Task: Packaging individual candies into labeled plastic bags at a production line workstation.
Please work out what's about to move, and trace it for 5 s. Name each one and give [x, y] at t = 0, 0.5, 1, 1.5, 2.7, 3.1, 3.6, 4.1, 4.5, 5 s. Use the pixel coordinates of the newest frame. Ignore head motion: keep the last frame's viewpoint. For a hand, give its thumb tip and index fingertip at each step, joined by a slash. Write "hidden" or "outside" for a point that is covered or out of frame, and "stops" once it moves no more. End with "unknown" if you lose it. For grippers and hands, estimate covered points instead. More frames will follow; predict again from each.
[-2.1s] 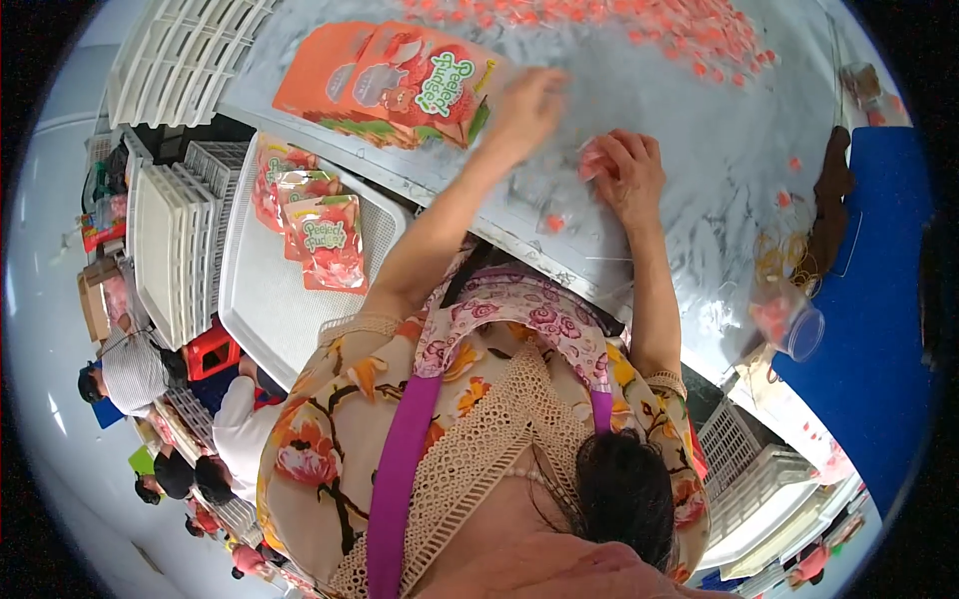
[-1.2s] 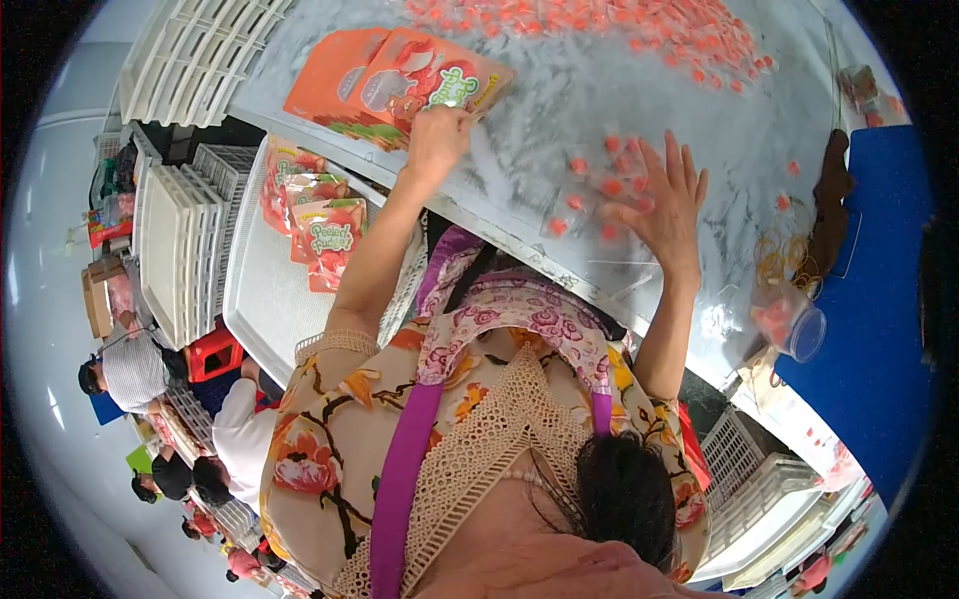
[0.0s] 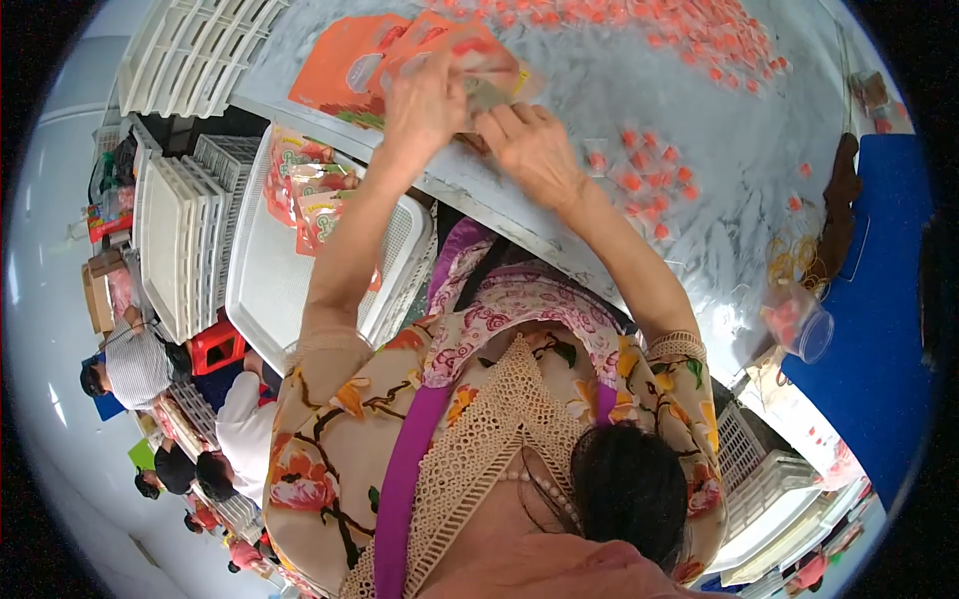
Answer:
orange printed candy pouch: [465, 66] [462, 81] [476, 87] [552, 113] [618, 85] [657, 100] [604, 94] [572, 94] [620, 114] [644, 119]
bunch of wrapped pink candies: [647, 177] [647, 177] [631, 178] [680, 146] [629, 136] hidden hidden hidden hidden hidden
small handful of wrapped pink candies: hidden hidden hidden hidden hidden hidden [652, 200] [635, 214] [715, 158] hidden
left hand: [455, 87]/[453, 71] [435, 77]/[455, 65] [460, 84]/[483, 67] [575, 105]/[589, 93] [610, 107]/[629, 95] [625, 100]/[641, 92] [589, 63]/[599, 51] [554, 67]/[561, 49] [609, 90]/[614, 72] [617, 91]/[631, 80]
right hand: [497, 143]/[490, 129] [525, 194]/[529, 138] [582, 169]/[606, 137] [703, 121]/[695, 124] [636, 126]/[626, 106] [631, 136]/[626, 118] [647, 181]/[687, 146] [602, 221]/[626, 190] [724, 134]/[714, 127] [726, 109]/[723, 94]

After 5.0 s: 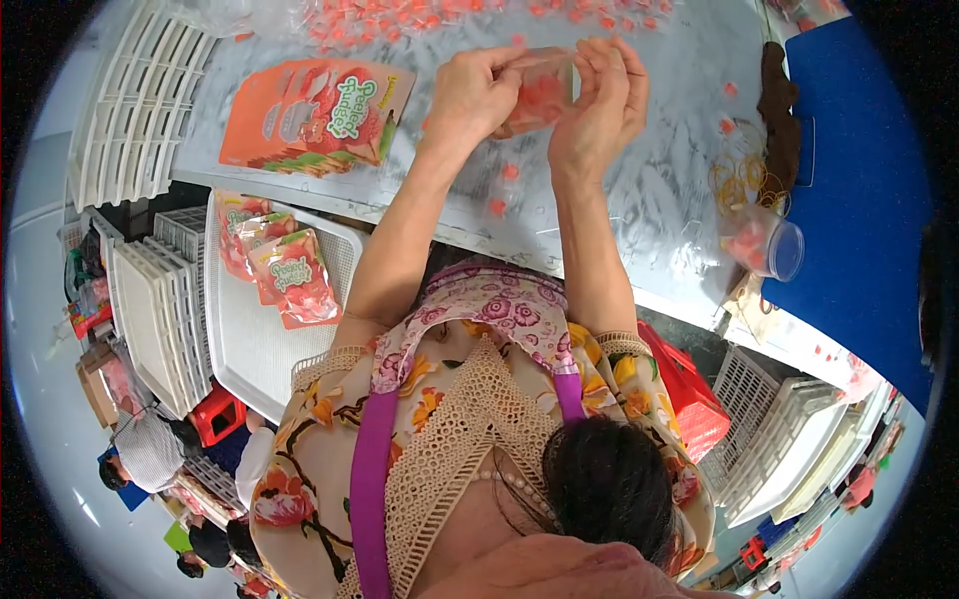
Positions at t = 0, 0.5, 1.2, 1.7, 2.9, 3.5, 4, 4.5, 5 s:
orange printed candy pouch: [535, 90] [441, 82] [359, 133] [371, 121] [343, 119] [309, 214] [240, 311] [291, 316] [303, 316]
left hand: [504, 71]/[518, 57] [416, 57]/[424, 39] [405, 81]/[415, 63] [425, 70]/[437, 48] [369, 79]/[375, 69] [405, 139]/[401, 127] [325, 238]/[318, 232] [283, 319]/[286, 305] [288, 300]/[292, 293]
right hand: [608, 52]/[606, 40] [499, 31]/[503, 16] [498, 182]/[500, 164] [463, 45]/[457, 25] [532, 62]/[527, 62] [418, 128]/[420, 103] [337, 230]/[349, 201] [318, 295]/[323, 281] [614, 21]/[621, 12]

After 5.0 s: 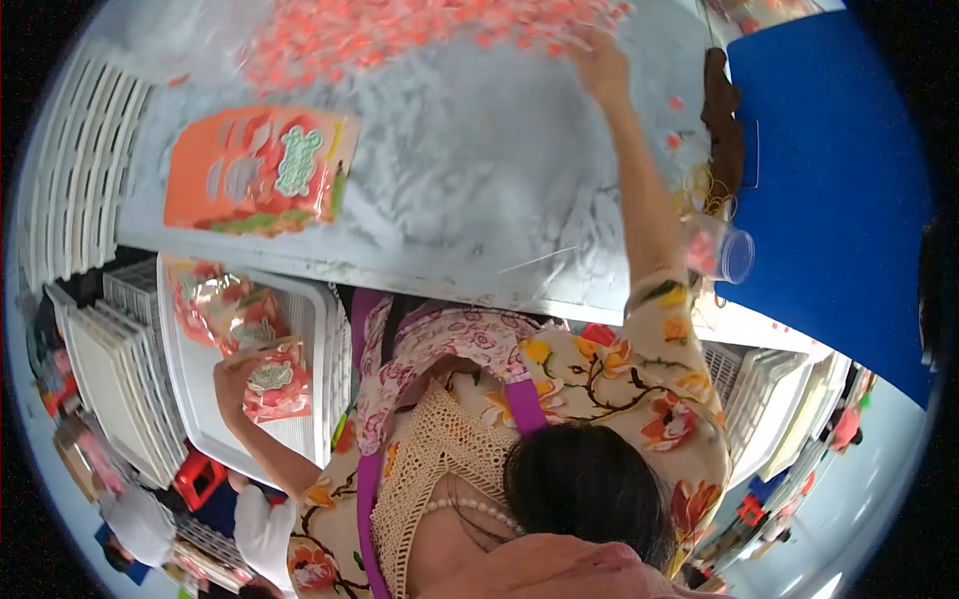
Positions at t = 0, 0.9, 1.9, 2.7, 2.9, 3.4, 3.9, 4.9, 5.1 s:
bunch of wrapped pink candies: hidden [499, 149] [505, 168] [544, 203] stops
left hand: [257, 362]/[259, 354] [427, 176]/[427, 142] [485, 148]/[483, 128] [467, 96]/[472, 82] [449, 92]/[450, 69] [471, 144]/[482, 104] [507, 63]/[521, 34] [477, 48]/[500, 30] [478, 66]/[502, 48]
right hand: [561, 44]/[567, 34] [565, 133]/[552, 117] [547, 146]/[523, 124] [524, 102]/[499, 77] [565, 99]/[551, 69] [532, 130]/[507, 104] [570, 53]/[553, 29] [561, 72]/[541, 49] [563, 86]/[542, 64]

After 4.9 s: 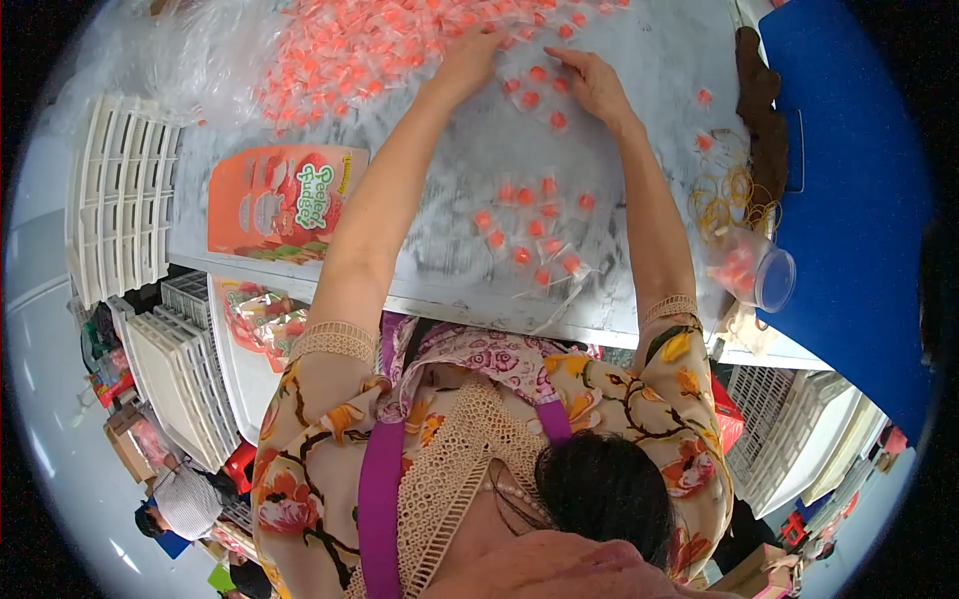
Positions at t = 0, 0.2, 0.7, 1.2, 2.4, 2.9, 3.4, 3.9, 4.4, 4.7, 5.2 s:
bunch of wrapped pink candies: [535, 229] [535, 229] [535, 229] [521, 224] [502, 177] [518, 183] [483, 198] [376, 244] [373, 238] [377, 241] [357, 250]
left hand: [484, 58]/[505, 36] [487, 77]/[509, 54] [502, 113]/[520, 86] [505, 165]/[509, 131] [500, 108]/[512, 89] [365, 210]/[341, 185] [355, 213]/[347, 196] [373, 206]/[366, 214] [371, 215]/[369, 201] [362, 210]/[361, 198] [367, 203]/[362, 208]
right hand: [575, 74]/[550, 50] [579, 89]/[553, 67] [567, 120]/[549, 94] [518, 279]/[577, 206] [512, 187]/[512, 138] [534, 173]/[529, 147] [507, 181]/[499, 154] [404, 228]/[374, 205] [400, 222]/[400, 203] [408, 225]/[396, 205] [393, 229]/[369, 205]

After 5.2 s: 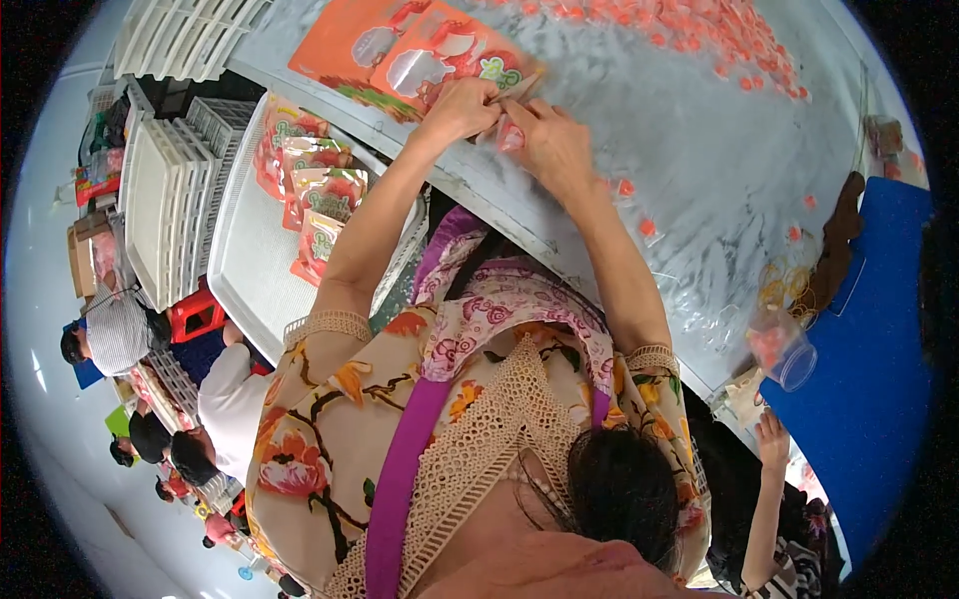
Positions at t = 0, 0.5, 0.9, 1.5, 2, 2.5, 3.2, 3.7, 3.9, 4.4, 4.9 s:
orange printed candy pouch: [457, 60] [457, 66] [472, 43] [484, 63] [515, 49] [519, 48] [570, 65] [604, 71] [555, 55] [557, 77] [601, 110]
bunch of wrapped pink candies: [511, 136] [507, 144] [518, 130] [561, 104] [570, 117] [579, 129] [591, 104] hidden hidden hidden hidden
small handful of wrapped pink candies: [625, 207] [625, 207] [625, 207] [625, 207] [625, 207] [625, 207] [625, 207] [625, 207] [625, 207] [541, 178] [664, 133]
left hand: [498, 104]/[487, 106] [497, 102]/[494, 98] [487, 82]/[488, 74] [524, 88]/[519, 85] [558, 107]/[563, 100] [564, 107]/[562, 102] [572, 76]/[574, 68] [588, 38]/[582, 31] [536, 13]/[535, 6] [516, 38]/[523, 30] [581, 75]/[582, 67]
right hand: [515, 142]/[509, 106] [523, 133]/[523, 134] [530, 140]/[528, 125] [549, 96]/[550, 90] [543, 121]/[548, 123] [572, 97]/[565, 87] [581, 94]/[579, 73] [655, 134]/[683, 114] [609, 201]/[658, 176] [525, 170]/[535, 156] [683, 48]/[688, 34]

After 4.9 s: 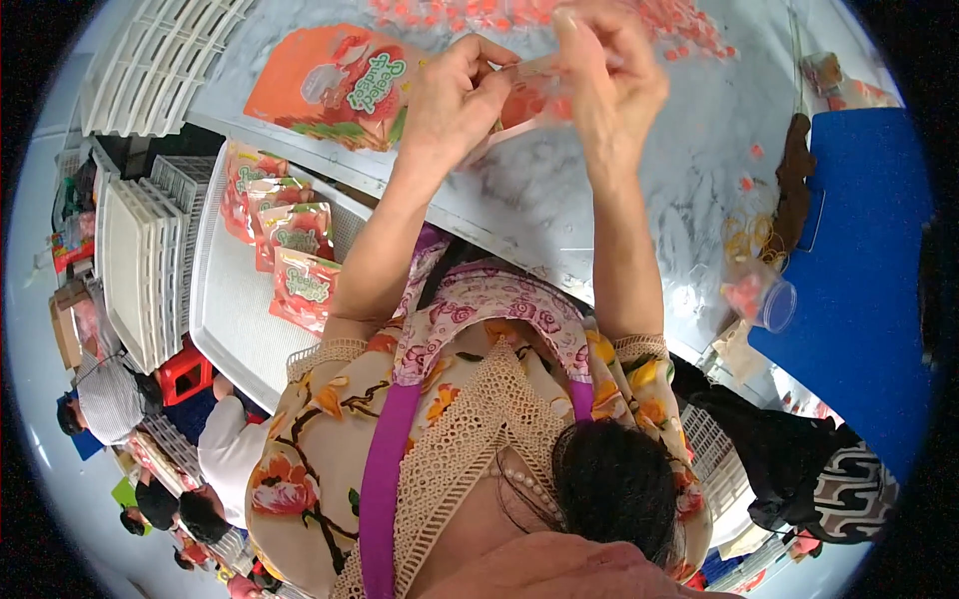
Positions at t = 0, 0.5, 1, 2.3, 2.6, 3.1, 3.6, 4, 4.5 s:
orange printed candy pouch: [527, 97] [503, 82] [518, 100] [502, 118] [485, 116] [438, 139] [325, 187] [298, 200] [236, 300]
left hand: [508, 73]/[508, 66] [481, 59]/[482, 47] [491, 84]/[490, 59] [500, 92]/[498, 94] [463, 101]/[465, 89] [472, 124]/[475, 109] [437, 132]/[437, 120] [300, 200]/[300, 188] [216, 291]/[217, 285]
right hand: [589, 26]/[593, 14] [597, 104]/[596, 92] [608, 99]/[610, 78] [561, 123]/[558, 114] [571, 122]/[570, 114] [505, 133]/[527, 119] [462, 131]/[488, 117] [356, 199]/[387, 170] [635, 19]/[632, 11]

